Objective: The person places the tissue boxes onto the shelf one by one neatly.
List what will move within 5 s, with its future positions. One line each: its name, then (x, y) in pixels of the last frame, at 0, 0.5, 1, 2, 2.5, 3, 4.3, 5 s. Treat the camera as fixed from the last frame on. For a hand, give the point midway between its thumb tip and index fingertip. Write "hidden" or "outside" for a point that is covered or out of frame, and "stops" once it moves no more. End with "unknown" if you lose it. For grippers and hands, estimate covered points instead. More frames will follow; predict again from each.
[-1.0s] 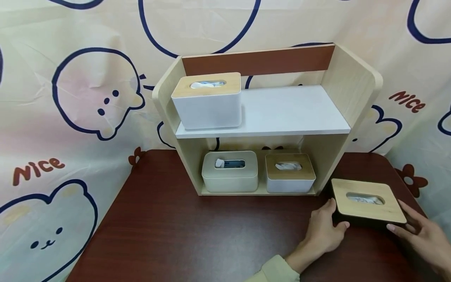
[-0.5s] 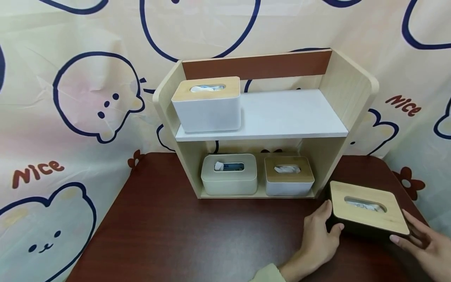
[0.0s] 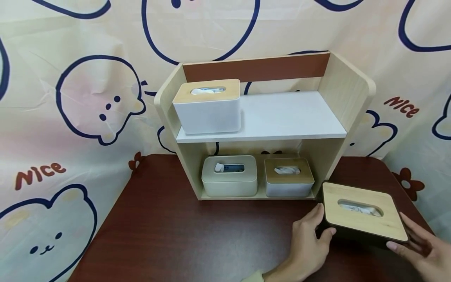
black tissue box with wooden lid: (362, 215) (339, 209) (312, 201) (289, 187) (291, 173) (295, 157) (295, 108) (293, 104)
left hand: (325, 215) (302, 210) (276, 207) (251, 196) (248, 180) (249, 166) (252, 115) (253, 109)
right hand: (392, 222) (367, 216) (336, 208) (317, 194) (324, 180) (331, 166) (326, 110) (321, 102)

